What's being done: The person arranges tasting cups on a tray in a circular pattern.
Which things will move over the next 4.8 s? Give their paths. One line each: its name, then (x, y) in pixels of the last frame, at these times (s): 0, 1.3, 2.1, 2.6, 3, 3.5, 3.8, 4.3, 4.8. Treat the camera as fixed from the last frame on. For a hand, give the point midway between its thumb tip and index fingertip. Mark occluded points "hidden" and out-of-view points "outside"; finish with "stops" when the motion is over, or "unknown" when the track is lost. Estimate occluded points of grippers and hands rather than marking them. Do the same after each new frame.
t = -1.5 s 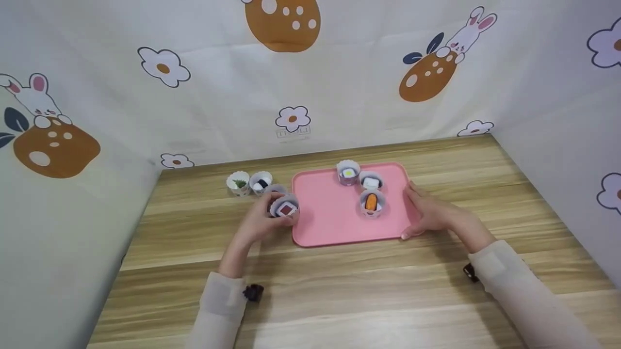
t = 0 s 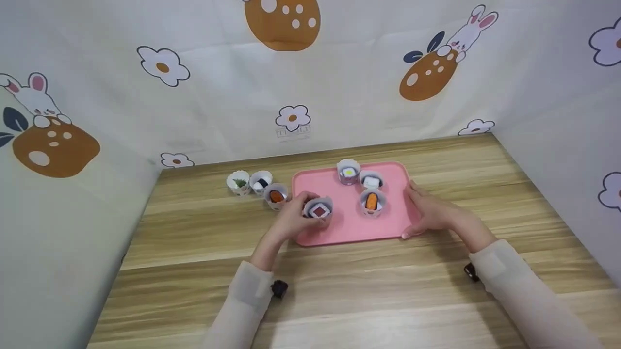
paper cup with red-centered square sushi roll: (318, 211) (348, 216) (354, 219) stops
left hand: (318, 213) (349, 219) (356, 221) (358, 223) (358, 224) (358, 224) (357, 224) (356, 223) (351, 222)

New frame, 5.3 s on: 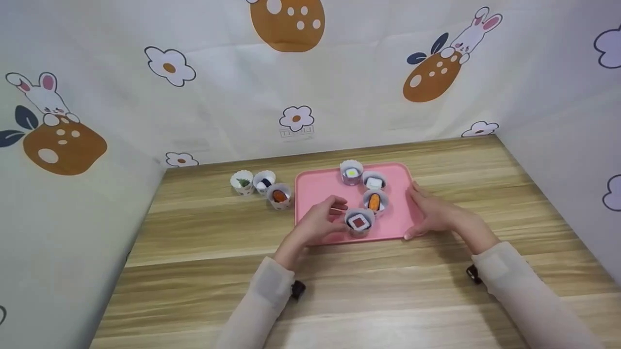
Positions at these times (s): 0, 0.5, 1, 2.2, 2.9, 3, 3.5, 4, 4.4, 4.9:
left hand: (345, 218) (331, 212) (314, 204) (272, 193) (265, 197) (266, 197) (271, 198) (276, 198) stops

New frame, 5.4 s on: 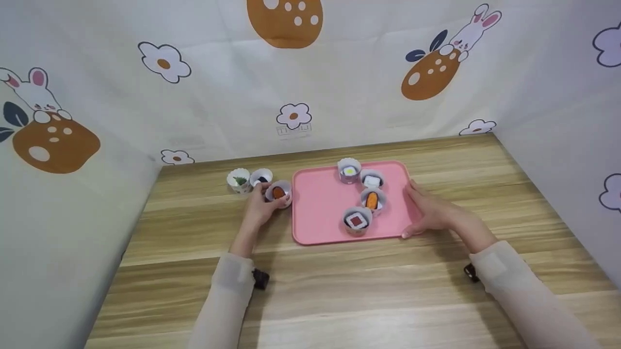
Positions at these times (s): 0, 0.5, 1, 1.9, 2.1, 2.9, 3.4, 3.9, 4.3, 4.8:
paper cup with reddish-brown oval sushi: (278, 193) (278, 193) (282, 193) (293, 194) (297, 195) (309, 201) (317, 207) (323, 210) (326, 212) (328, 212)
left hand: (274, 195) (274, 195) (279, 195) (290, 197) (293, 197) (305, 202) (314, 208) (319, 212) (324, 214) (326, 215)

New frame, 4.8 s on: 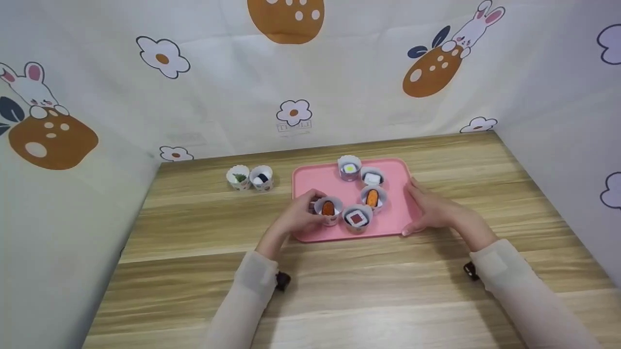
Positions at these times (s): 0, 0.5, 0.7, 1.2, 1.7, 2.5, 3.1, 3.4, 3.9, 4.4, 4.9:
left hand: (326, 213) (326, 214) (326, 214) (327, 214) (323, 214) (315, 210) (307, 206) (301, 205) (291, 200) (276, 189) (250, 177)

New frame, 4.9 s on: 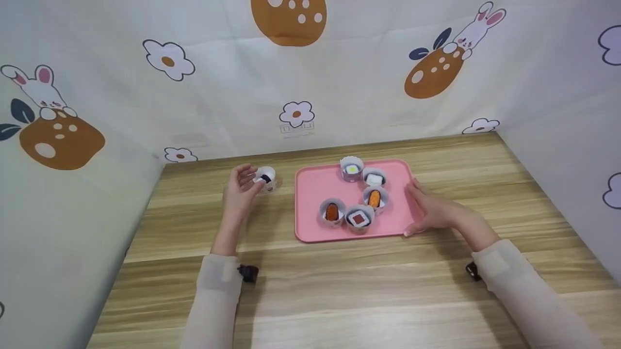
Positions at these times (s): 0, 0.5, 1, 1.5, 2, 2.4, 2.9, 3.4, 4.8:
paper cup with green-topped sushi: (242, 178) (242, 178) (242, 178) (242, 178) (241, 178) (241, 177) (237, 177) (235, 175) (255, 167)
left hand: (253, 177) (237, 171) (231, 171) (231, 175) (235, 179) (237, 181) (232, 179) (230, 177) (251, 170)

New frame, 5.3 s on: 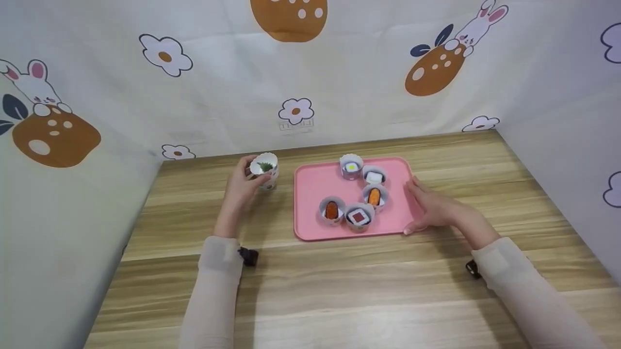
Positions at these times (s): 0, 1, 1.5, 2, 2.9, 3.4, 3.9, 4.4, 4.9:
paper cup with green-topped sushi: (265, 167) (293, 175) (304, 180) (314, 189) (320, 193) stops
left hand: (260, 170) (289, 178) (300, 184) (311, 191) (316, 197) (309, 194) (299, 189) (289, 180) (270, 163)

